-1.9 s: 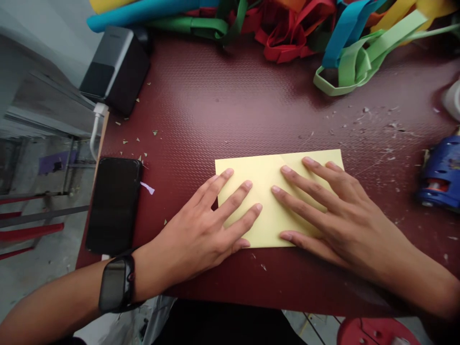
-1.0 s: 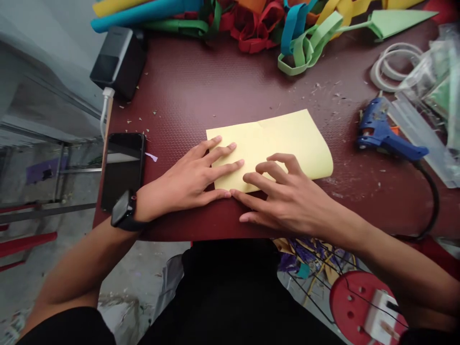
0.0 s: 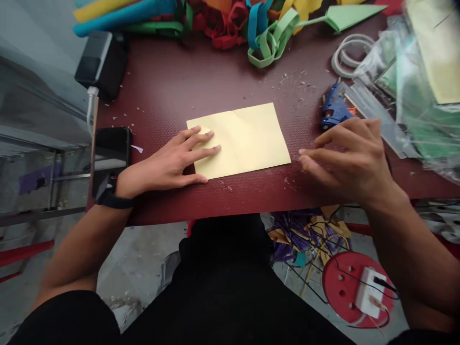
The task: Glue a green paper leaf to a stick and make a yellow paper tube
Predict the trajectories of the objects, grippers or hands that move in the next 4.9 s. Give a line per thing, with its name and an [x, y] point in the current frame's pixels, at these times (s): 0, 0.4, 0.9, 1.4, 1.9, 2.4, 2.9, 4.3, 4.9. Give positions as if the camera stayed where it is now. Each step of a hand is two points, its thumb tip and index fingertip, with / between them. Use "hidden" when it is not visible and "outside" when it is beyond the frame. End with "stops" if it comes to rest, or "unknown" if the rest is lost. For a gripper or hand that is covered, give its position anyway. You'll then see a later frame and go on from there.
yellow paper sheet: [239, 141] [237, 140] [235, 120] [238, 151] [236, 151] [237, 146] stops
left hand: [205, 178]/[220, 150] [203, 172]/[214, 143] [200, 154]/[179, 76] [199, 203]/[206, 208] [202, 205]/[203, 205] [228, 217]/[235, 203] [251, 233]/[233, 191] [244, 220]/[235, 192] [249, 224]/[234, 189]
right hand: [298, 158]/[296, 160] [245, 127]/[251, 100] [260, 96]/[251, 98] [287, 189]/[280, 187] [283, 190]/[283, 194] [282, 183]/[286, 189] [281, 182]/[281, 181] [240, 209]/[239, 190] [273, 201]/[279, 185]

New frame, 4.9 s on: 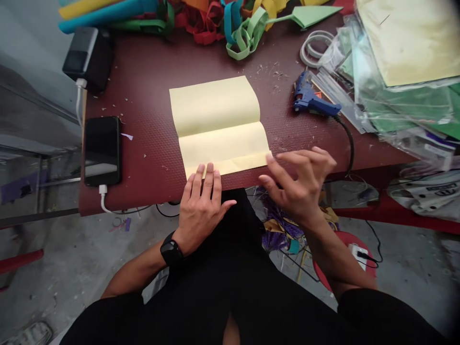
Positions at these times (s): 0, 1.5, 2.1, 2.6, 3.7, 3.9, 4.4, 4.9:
yellow paper sheet: [219, 127] [217, 126] [217, 121] [218, 118] [217, 112] [216, 112] stops
left hand: [237, 200]/[220, 168] [205, 165]/[205, 157] [207, 163]/[204, 159] [200, 156]/[199, 157] [199, 145]/[206, 139] [194, 140]/[204, 136] [196, 139]/[207, 130] [194, 135]/[203, 127]
right hand: [256, 175]/[258, 160] [235, 156]/[227, 148] [233, 153]/[225, 148] [240, 150]/[238, 151] [238, 142]/[235, 137] [237, 137]/[236, 132] [235, 127]/[232, 124] [234, 131]/[231, 127]

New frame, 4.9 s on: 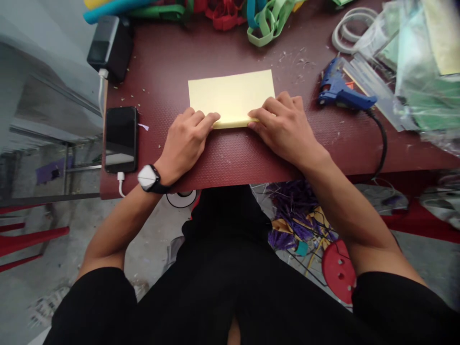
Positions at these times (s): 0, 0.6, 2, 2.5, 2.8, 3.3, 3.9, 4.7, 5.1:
yellow paper sheet: [232, 100] [232, 104] [232, 108] [232, 114] [231, 113] [230, 116] [232, 115] [226, 138] [223, 138]
left hand: [209, 128]/[218, 120] [212, 127]/[217, 118] [211, 129]/[223, 119] [208, 124]/[215, 124] [213, 124]/[220, 119] [215, 127]/[222, 113] [235, 152]/[227, 119] [216, 159]/[224, 138] [218, 169]/[230, 145]
right hand: [250, 124]/[247, 120] [251, 121]/[244, 117] [245, 126]/[244, 119] [246, 117]/[244, 111] [243, 122]/[240, 114] [244, 119]/[238, 114] [240, 145]/[235, 113] [239, 162]/[237, 153] [242, 182]/[238, 160]

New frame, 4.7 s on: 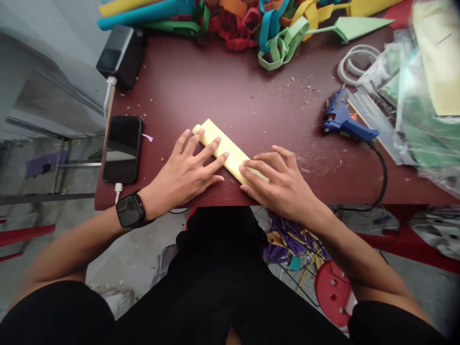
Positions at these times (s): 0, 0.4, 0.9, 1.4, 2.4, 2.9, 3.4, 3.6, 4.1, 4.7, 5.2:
yellow paper sheet: [231, 156] [228, 155] [228, 156] [225, 144] stops
blue hot glue gun: [343, 121] [343, 121] [343, 121] [334, 118] [253, 103] [250, 113] [268, 130] [262, 95] [247, 91] [266, 141] [279, 176]
left hand: [220, 176]/[229, 156] [221, 186]/[235, 163] [221, 170]/[227, 159] [225, 162]/[223, 147] [230, 161]/[224, 140] stops
right hand: [243, 182]/[241, 172] [245, 202]/[242, 180] [243, 201]/[240, 179] [331, 127]/[334, 116] [241, 114]/[254, 117] [244, 126]/[256, 125] [249, 144]/[274, 146] [249, 119]/[270, 117] [244, 111]/[260, 104] [251, 155]/[270, 156] [263, 188]/[288, 188]

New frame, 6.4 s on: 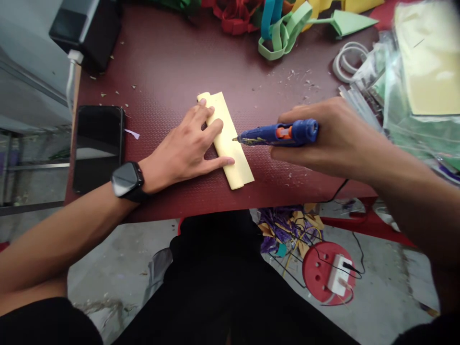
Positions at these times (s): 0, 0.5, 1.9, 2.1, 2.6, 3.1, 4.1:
blue hot glue gun: [282, 134] hidden hidden [296, 179] [283, 120] [286, 150] [251, 77]

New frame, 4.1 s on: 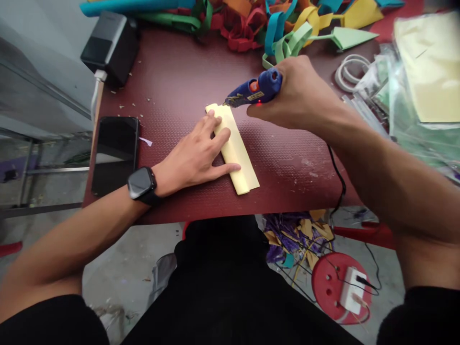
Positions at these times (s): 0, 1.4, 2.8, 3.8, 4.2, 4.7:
blue hot glue gun: [256, 90] hidden [281, 113] [263, 104] [256, 100] [275, 130]

